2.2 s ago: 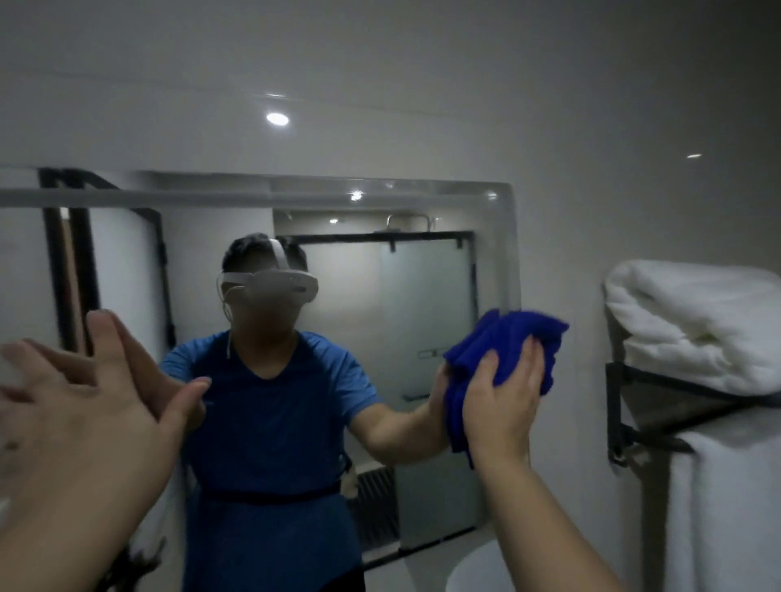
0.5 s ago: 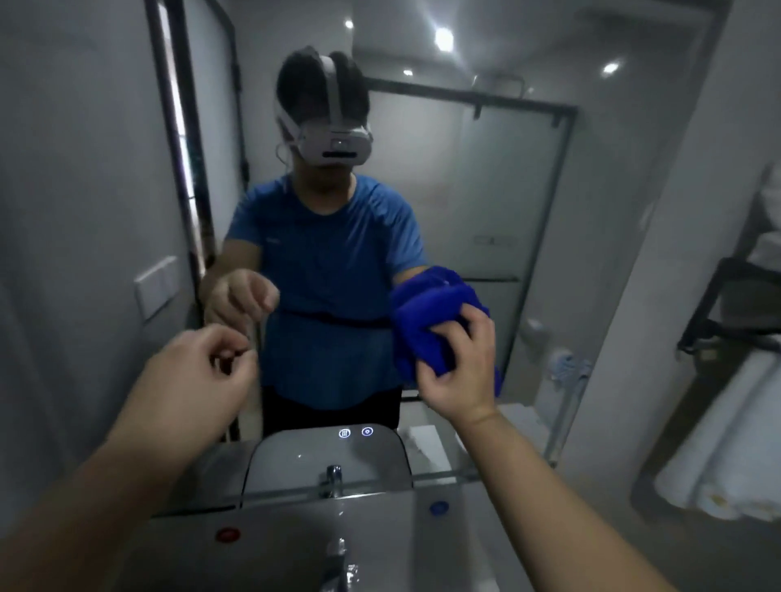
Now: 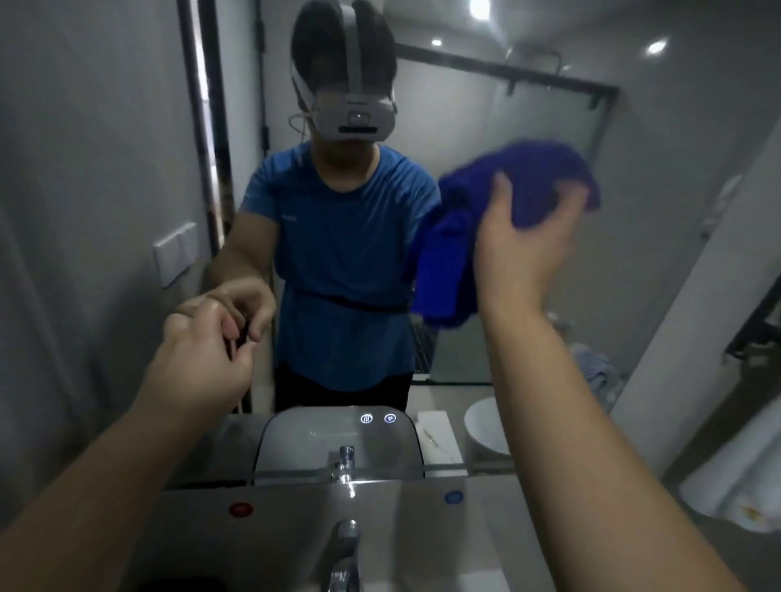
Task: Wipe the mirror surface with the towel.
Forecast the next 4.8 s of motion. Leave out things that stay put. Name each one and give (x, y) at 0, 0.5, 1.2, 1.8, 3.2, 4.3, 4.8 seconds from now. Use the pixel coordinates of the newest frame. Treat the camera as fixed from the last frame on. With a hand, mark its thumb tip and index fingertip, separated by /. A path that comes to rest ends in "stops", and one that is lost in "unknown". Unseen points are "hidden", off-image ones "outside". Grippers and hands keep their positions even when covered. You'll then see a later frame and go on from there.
blue cleaning towel: (512, 207) (345, 336) (622, 376) (485, 427) (359, 470) (409, 293) (219, 331)
left hand: (255, 344)/(231, 338) (218, 373)/(226, 358) (313, 452)/(301, 436) (308, 444)/(316, 439) (346, 480)/(337, 467) (455, 321)/(427, 271) (257, 333)/(203, 311)
right hand: (509, 179)/(545, 186) (326, 353)/(323, 322) (607, 351)/(637, 336) (466, 430)/(480, 407) (346, 499)/(351, 470) (486, 231)/(481, 223) unknown

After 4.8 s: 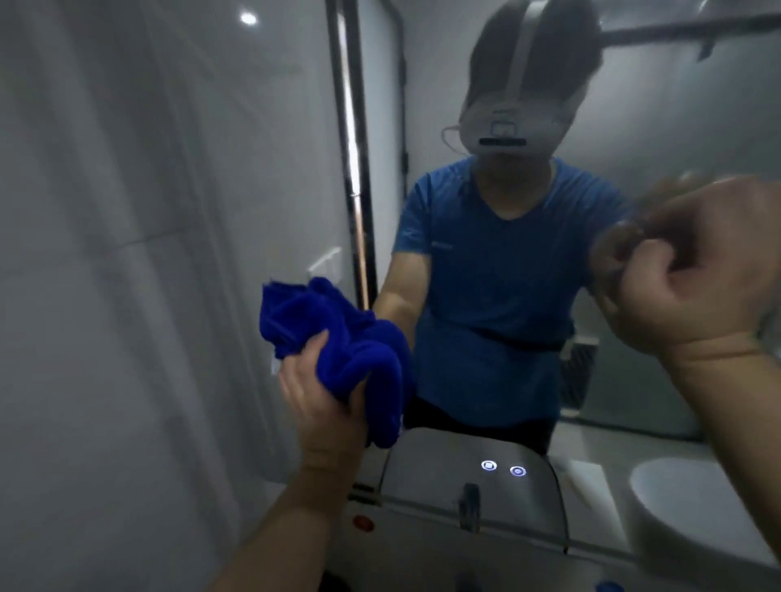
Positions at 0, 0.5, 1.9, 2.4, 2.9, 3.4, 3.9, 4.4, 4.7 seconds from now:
blue cleaning towel: (336, 354) (294, 464) (322, 130) (282, 331) (261, 435) (221, 278) outside (199, 236) (181, 144)
left hand: (368, 360)/(325, 334) (256, 471)/(261, 461) (364, 74)/(306, 58) unknown

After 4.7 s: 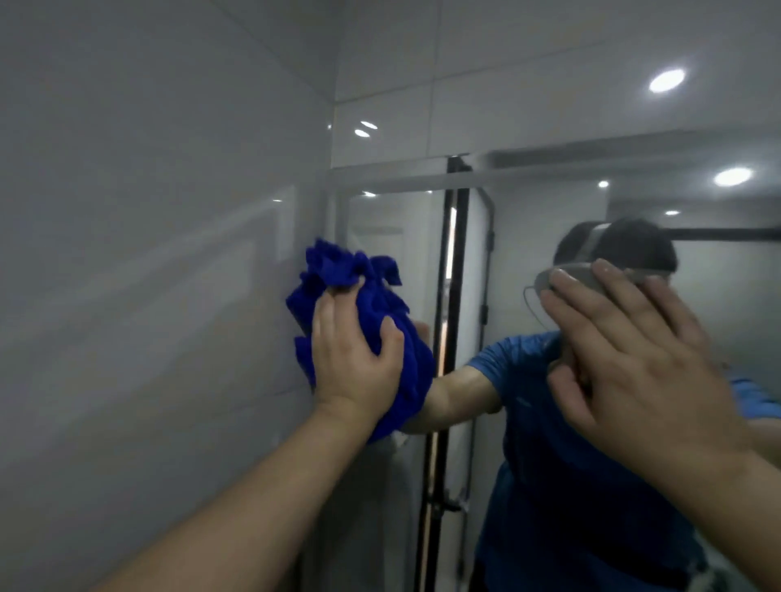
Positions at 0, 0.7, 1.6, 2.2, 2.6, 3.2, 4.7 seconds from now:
blue cleaning towel: (356, 330) (566, 178) (375, 199) (709, 179) (509, 205) (605, 352) outside
left hand: (382, 318)/(356, 281) (615, 223)/(617, 160) (387, 154)/(380, 172) outside/(758, 131) (550, 211)/(517, 175) (676, 397)/(632, 336) (661, 106)/(655, 121)
right hand: (568, 359)/(557, 288) (704, 254)/(694, 203) (746, 172)/(754, 125) outside outside/(776, 115) (768, 202)/(773, 142) outside

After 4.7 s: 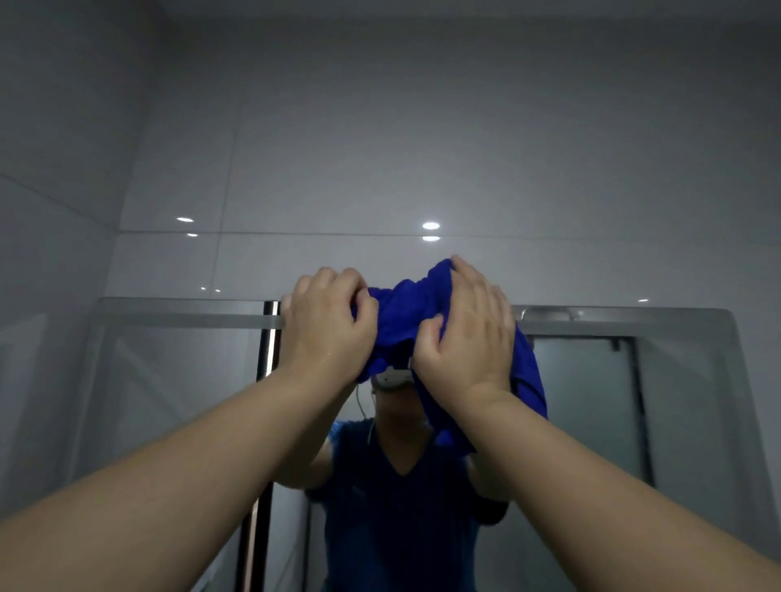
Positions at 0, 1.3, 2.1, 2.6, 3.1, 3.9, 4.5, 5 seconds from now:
blue cleaning towel: (439, 330) (605, 352) (604, 336) (750, 384) (780, 533) outside (777, 585) outside
left hand: (362, 291)/(362, 298) (410, 311)/(396, 320) (517, 318)/(491, 321) (602, 321)/(547, 311) (608, 355)/(587, 321) outside outside outside
right hand: (433, 319)/(448, 269) (595, 323)/(605, 320) (599, 291)/(610, 311) (767, 363)/(763, 367) (779, 506)/outside outside outside outside

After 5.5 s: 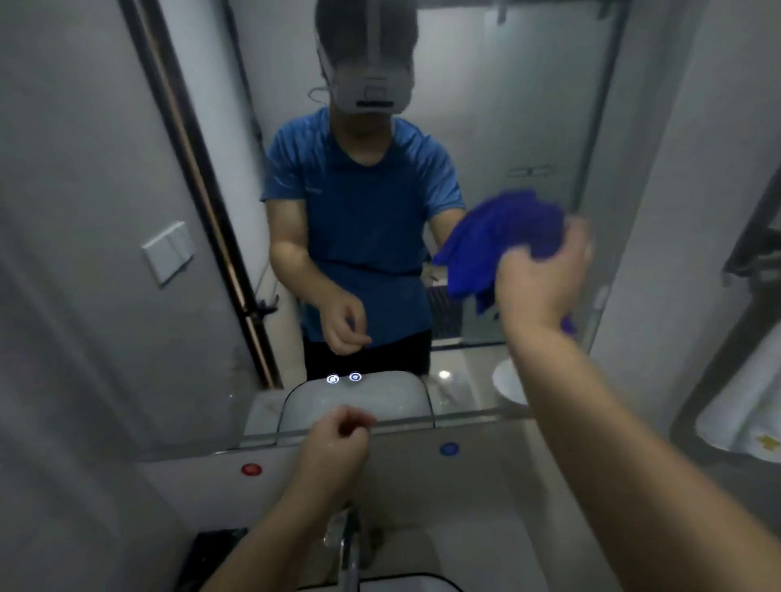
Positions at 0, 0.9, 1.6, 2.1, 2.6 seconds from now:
blue cleaning towel: (512, 250) (360, 409) (174, 440) (404, 431) (254, 447)
left hand: (359, 432)/(374, 424) (323, 501)/(338, 497) (166, 434)/(200, 439) (411, 417)/(427, 418) (256, 436)/(279, 441)
right hand: (526, 242)/(538, 218) (362, 424)/(388, 399) (229, 452)/(199, 444) (444, 416)/(438, 414) (350, 443)/(346, 441)

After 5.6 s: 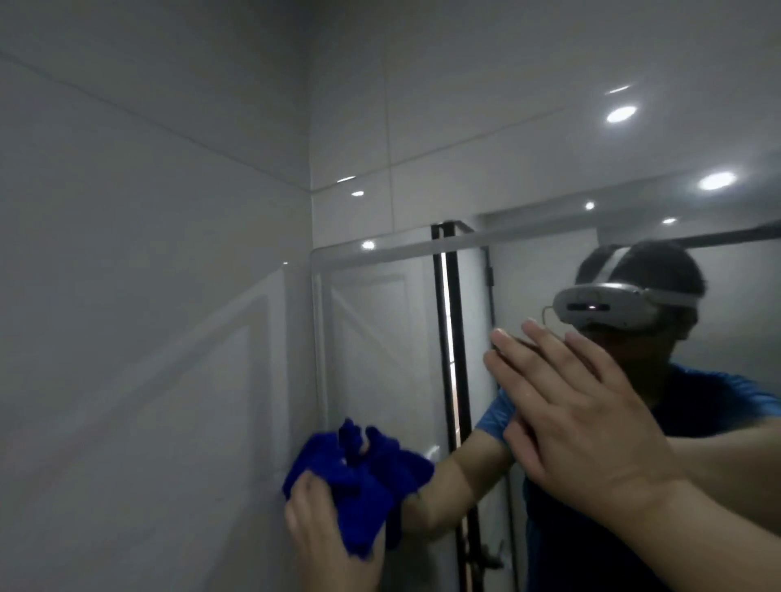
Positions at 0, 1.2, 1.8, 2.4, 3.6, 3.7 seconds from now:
blue cleaning towel: (348, 486) (341, 246) outside outside (760, 171) (763, 171)
left hand: (374, 482)/(347, 455) (361, 244)/(343, 226) outside (666, 142)/(710, 105) (600, 190)/(593, 220) (602, 187)/(594, 218)
right hand: (513, 420)/(499, 353) outside outside outside (685, 168)/(707, 140) (690, 168)/(711, 139)

